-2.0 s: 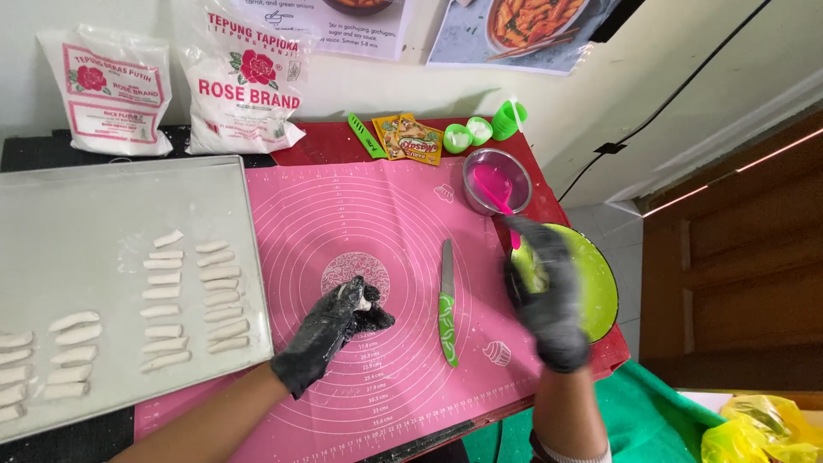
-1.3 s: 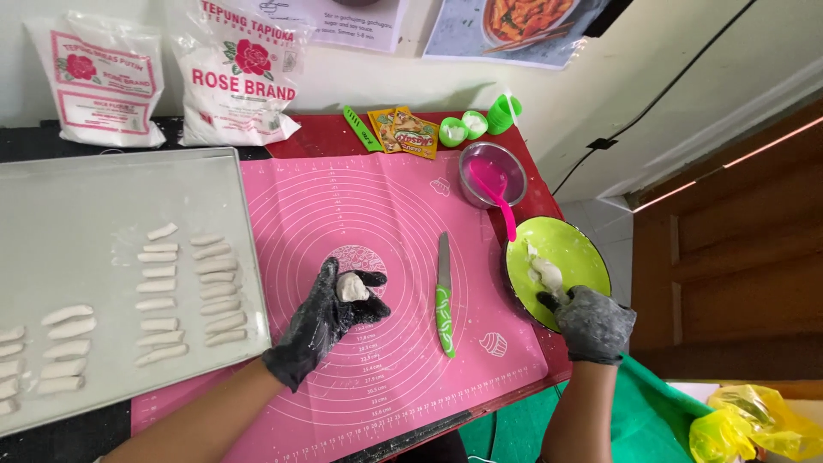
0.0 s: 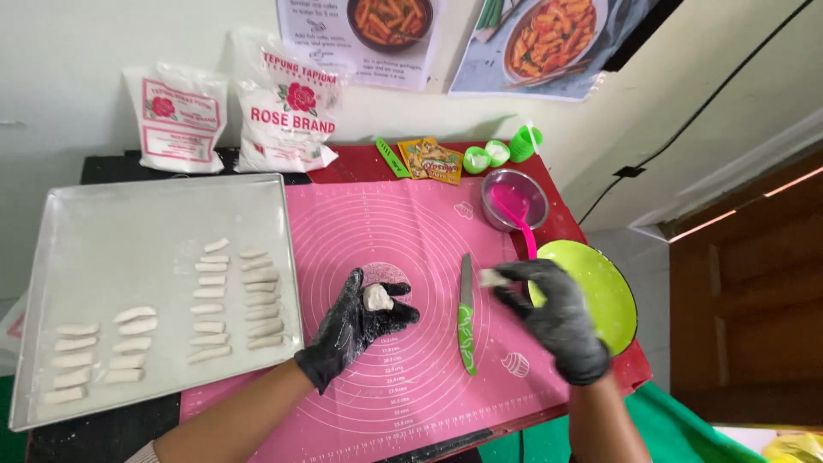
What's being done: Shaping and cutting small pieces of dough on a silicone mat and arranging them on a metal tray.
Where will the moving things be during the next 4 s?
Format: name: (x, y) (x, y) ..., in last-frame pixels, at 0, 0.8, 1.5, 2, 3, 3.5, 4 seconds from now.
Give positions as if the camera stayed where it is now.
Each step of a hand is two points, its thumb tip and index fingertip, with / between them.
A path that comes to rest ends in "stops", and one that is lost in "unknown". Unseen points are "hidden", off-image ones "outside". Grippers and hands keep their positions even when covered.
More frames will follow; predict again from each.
white dough ball: (377, 297) (374, 297) (384, 306) (391, 311) stops
left hand: (356, 271)/(406, 285) (370, 280)/(402, 276) (380, 303)/(377, 315) (378, 313)/(390, 307) (370, 316)/(399, 314) (377, 306)/(405, 306) (359, 329)/(373, 308)
right hand: (487, 289)/(495, 269) (387, 310)/(373, 291) (379, 324)/(374, 279) (379, 322)/(369, 290) (379, 326)/(369, 292) (382, 320)/(375, 310) (384, 327)/(374, 281)

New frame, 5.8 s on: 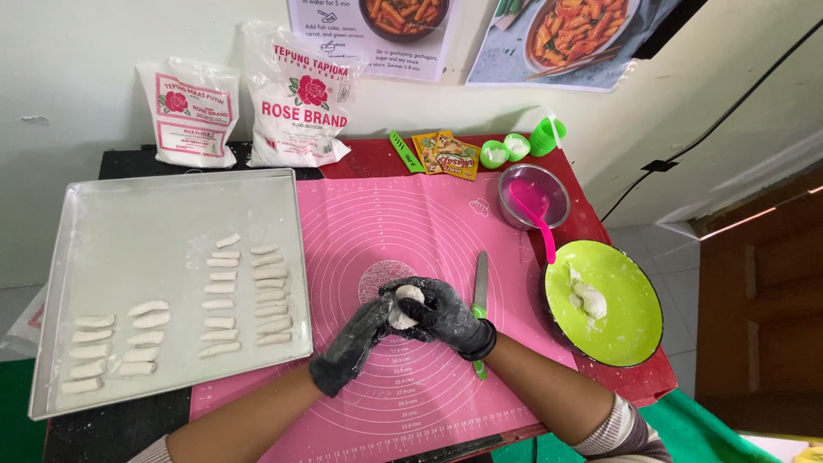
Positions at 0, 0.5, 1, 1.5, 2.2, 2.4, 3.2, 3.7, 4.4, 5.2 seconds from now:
white dough ball: (405, 306) (406, 307) (405, 304) (408, 300) (409, 304) (410, 300) (395, 296) (390, 320) (397, 314) (397, 313)
pink plastic ladle: (538, 211) (538, 211) (538, 211) (538, 211) (538, 211) (538, 211) (538, 211) (537, 211) (536, 211) (550, 196)
left hand: (373, 324)/(384, 303) (375, 333)/(385, 309) (404, 328)/(404, 294) (396, 327)/(394, 305) (383, 321)/(399, 311) (397, 304)/(413, 297) (380, 297)/(391, 263) (355, 269)/(399, 258) (404, 307)/(402, 265) (402, 307)/(406, 265)
right hand: (399, 299)/(388, 292) (397, 295)/(393, 314) (390, 320)/(391, 301) (387, 316)/(387, 297) (393, 298)/(409, 303) (391, 304)/(404, 305) (411, 287)/(400, 279) (392, 304)/(389, 291) (535, 251)/(553, 227) (564, 224)/(563, 205)

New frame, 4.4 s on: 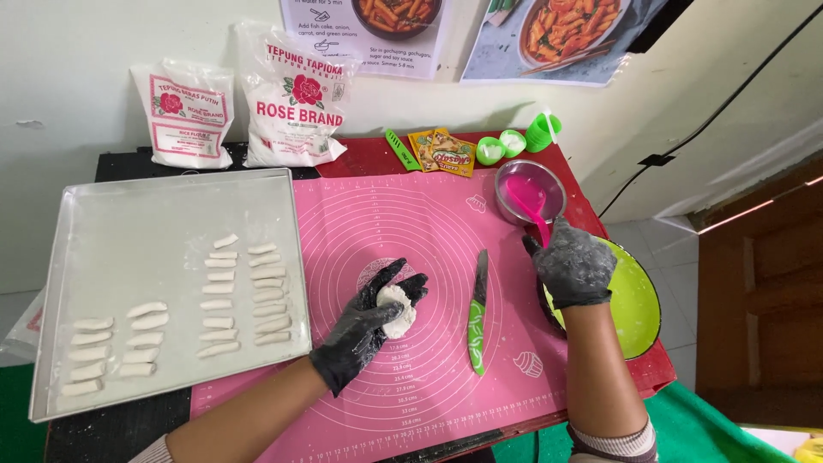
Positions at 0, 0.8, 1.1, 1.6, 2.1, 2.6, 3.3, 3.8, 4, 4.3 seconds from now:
pink plastic ladle: (532, 206) (546, 191) (544, 192) (545, 191) (549, 180) (535, 168) (418, 265) (413, 277) (413, 282) (415, 271)
left hand: (402, 304)/(400, 263) (401, 304)/(404, 262) (396, 300)/(405, 262) (380, 283)/(403, 260) (375, 273)/(397, 257) (374, 272)/(397, 257) (346, 252)/(386, 253) (350, 255)/(389, 253) stops
right hand: (533, 246)/(551, 222) (561, 219)/(559, 200) (561, 215)/(560, 205) (564, 213)/(566, 215) (567, 211)/(568, 199) (564, 208)/(561, 192) (478, 257)/(473, 251) (478, 269)/(473, 270) (478, 271)/(473, 273) (481, 262)/(473, 259)

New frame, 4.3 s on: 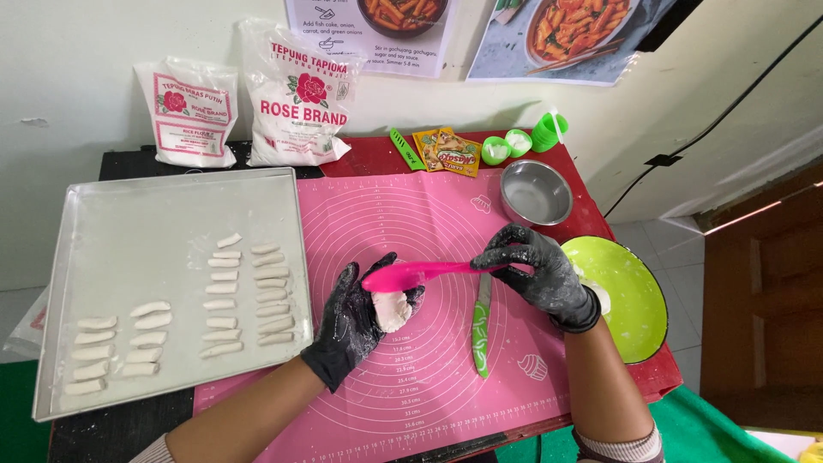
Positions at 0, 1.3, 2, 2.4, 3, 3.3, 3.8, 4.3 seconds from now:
white dough ball: (391, 307) (389, 306) (389, 309) (395, 312) (394, 309) (396, 312) (397, 309) (407, 289)
pink plastic ladle: (419, 273) (551, 203) (529, 208) stops
left hand: (356, 259)/(396, 256) (361, 259)/(392, 252) (361, 264)/(390, 261) (377, 267)/(407, 265) (371, 275)/(403, 263) (382, 268)/(418, 268) (372, 264)/(414, 261) (412, 289)/(406, 267)
right hand: (486, 264)/(478, 261) (567, 212)/(571, 188) (375, 350)/(378, 273) (376, 337)/(383, 278) (387, 316)/(387, 307) (374, 328)/(382, 273) (390, 324)/(387, 293) (404, 311)/(406, 279)

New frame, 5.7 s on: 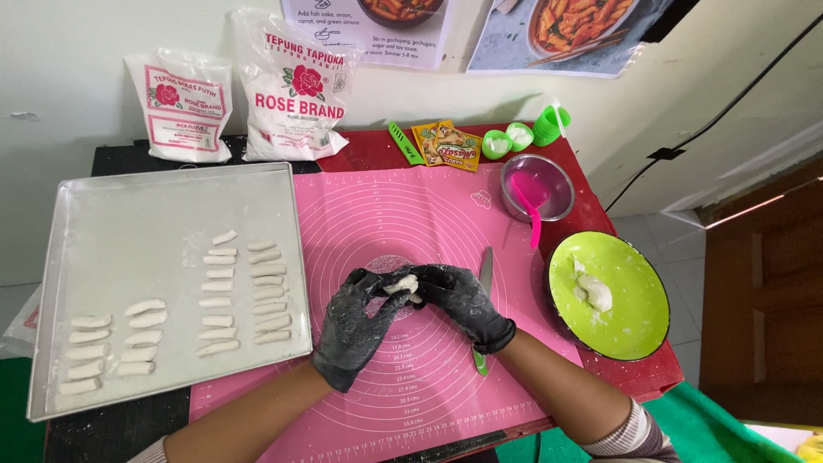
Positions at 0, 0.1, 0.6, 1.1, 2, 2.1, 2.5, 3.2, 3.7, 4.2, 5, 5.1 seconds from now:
left hand: (418, 294)/(403, 269) (413, 294)/(397, 270) (414, 309)/(402, 261) (409, 303)/(399, 262) (401, 298)/(403, 265) (401, 296)/(409, 266) (397, 305)/(407, 286) (415, 301)/(418, 274) (415, 305)/(418, 276) (399, 276)/(407, 270) (394, 303)/(397, 279) (394, 302)/(398, 277)
right hand: (416, 283)/(411, 267) (415, 282)/(407, 269) (405, 289)/(396, 266) (492, 255)/(410, 269) (412, 279)/(405, 251) (409, 285)/(407, 248) (402, 293)/(407, 259) (408, 302)/(401, 294) (410, 298)/(395, 298) (400, 298)/(390, 278) (400, 304)/(403, 276) (401, 304)/(405, 276)

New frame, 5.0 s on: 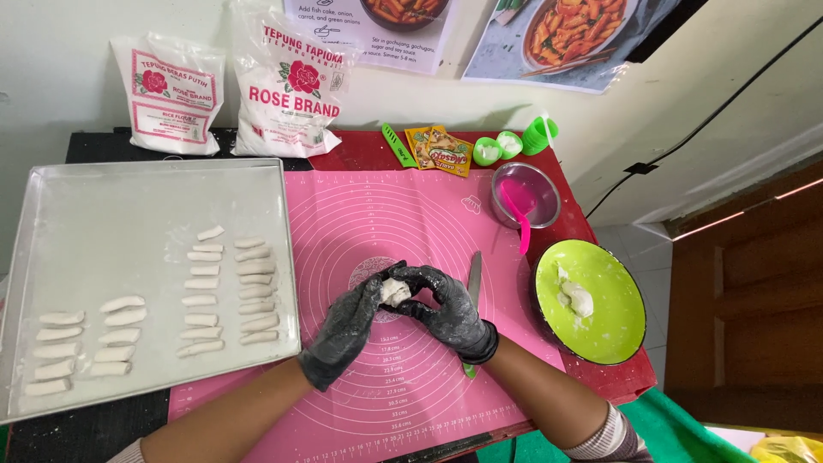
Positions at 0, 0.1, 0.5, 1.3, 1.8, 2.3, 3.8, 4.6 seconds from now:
white dough ball: (395, 292) (397, 293) (399, 294) (385, 283) (382, 283) (372, 297) (379, 296) (380, 296)
green-handled knife: (472, 306) (472, 306) (472, 306) (462, 308) (500, 240) (474, 225) (652, 432) (632, 426)
left hand: (383, 305)/(387, 281) (384, 304)/(389, 279) (386, 299)/(394, 278) (365, 283)/(387, 260) (364, 279)/(381, 255) (366, 277)/(370, 271) (371, 272)/(384, 275) (372, 275)/(382, 271)
right hand: (391, 306)/(396, 278) (392, 306)/(398, 278) (394, 300)/(399, 280) (473, 341)/(494, 345) (525, 233)/(535, 221) (544, 192)/(534, 189) (539, 244)/(525, 245) (608, 219)/(573, 223)

